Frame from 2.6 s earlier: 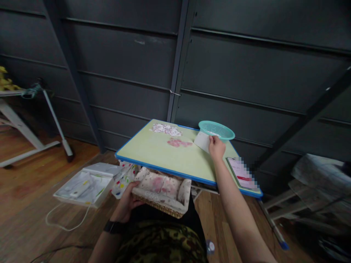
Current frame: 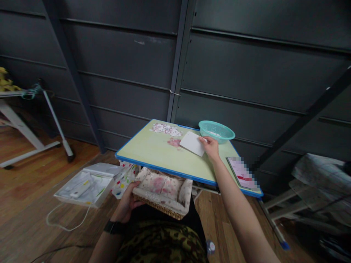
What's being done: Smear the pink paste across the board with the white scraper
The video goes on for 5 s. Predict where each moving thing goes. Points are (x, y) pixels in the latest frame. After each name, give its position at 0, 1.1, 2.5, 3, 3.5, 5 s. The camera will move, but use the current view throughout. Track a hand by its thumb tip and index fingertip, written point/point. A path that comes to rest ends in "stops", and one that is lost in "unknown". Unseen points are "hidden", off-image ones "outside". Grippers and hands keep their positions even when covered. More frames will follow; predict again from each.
white plastic scraper: (192, 143) (195, 145) (181, 154) (174, 158) (205, 149) (195, 150)
right hand: (199, 137)/(198, 140) (202, 137)/(201, 141) (183, 148)/(189, 151) (179, 150)/(182, 152) (210, 144)/(212, 147) (202, 148)/(202, 149)

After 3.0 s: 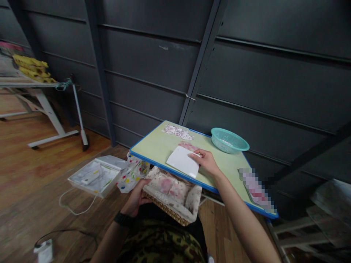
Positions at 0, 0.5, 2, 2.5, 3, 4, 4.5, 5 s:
white plastic scraper: (184, 161) (216, 156) (205, 156) (203, 152) (186, 145) (202, 158) (179, 161) (185, 152)
right hand: (190, 154)/(192, 157) (223, 152)/(223, 156) (213, 155)/(213, 156) (210, 152)/(210, 154) (191, 145)/(192, 145) (207, 156)/(207, 158) (186, 163)/(185, 163) (192, 150)/(191, 152)

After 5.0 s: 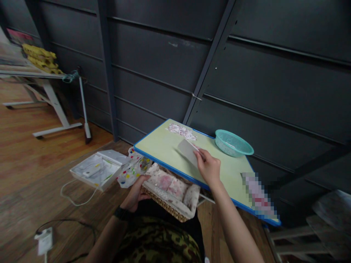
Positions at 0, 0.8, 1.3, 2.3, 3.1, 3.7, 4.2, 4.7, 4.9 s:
white plastic scraper: (188, 152) (185, 147) (185, 151) (182, 161) (201, 153) (197, 152) (196, 154) (180, 168) (196, 152)
right hand: (196, 151)/(194, 152) (191, 146)/(192, 146) (190, 152)/(190, 152) (192, 167)/(190, 165) (209, 152)/(208, 154) (203, 150)/(202, 151) (204, 155)/(202, 156) (190, 172)/(186, 170) (208, 151)/(205, 152)

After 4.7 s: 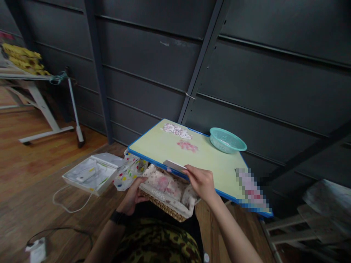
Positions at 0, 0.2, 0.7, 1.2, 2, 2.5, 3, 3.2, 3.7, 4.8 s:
white plastic scraper: (175, 167) (191, 151) (204, 149) (205, 153) (197, 154) (198, 152) (195, 152) (194, 154) (191, 155) hidden
right hand: (185, 171)/(182, 169) (203, 149)/(200, 151) (209, 146)/(208, 148) (216, 146)/(212, 149) (205, 147)/(203, 151) (205, 146)/(202, 148) (203, 146)/(200, 149) (201, 147)/(198, 149) (198, 148)/(195, 151) unknown

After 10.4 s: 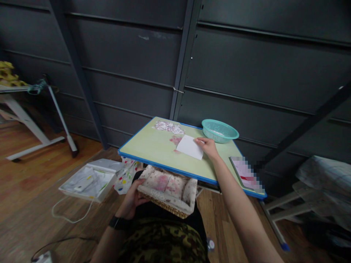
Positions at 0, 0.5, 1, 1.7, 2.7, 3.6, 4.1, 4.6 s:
white plastic scraper: (190, 147) (189, 145) (196, 148) (198, 147) (188, 150) (197, 148) (192, 151) (185, 148)
right hand: (194, 140)/(193, 142) (194, 138)/(193, 140) (198, 139)/(198, 142) (202, 137)/(202, 141) (190, 142)/(192, 145) (202, 139)/(202, 143) (197, 144)/(196, 146) (189, 141)/(188, 144)

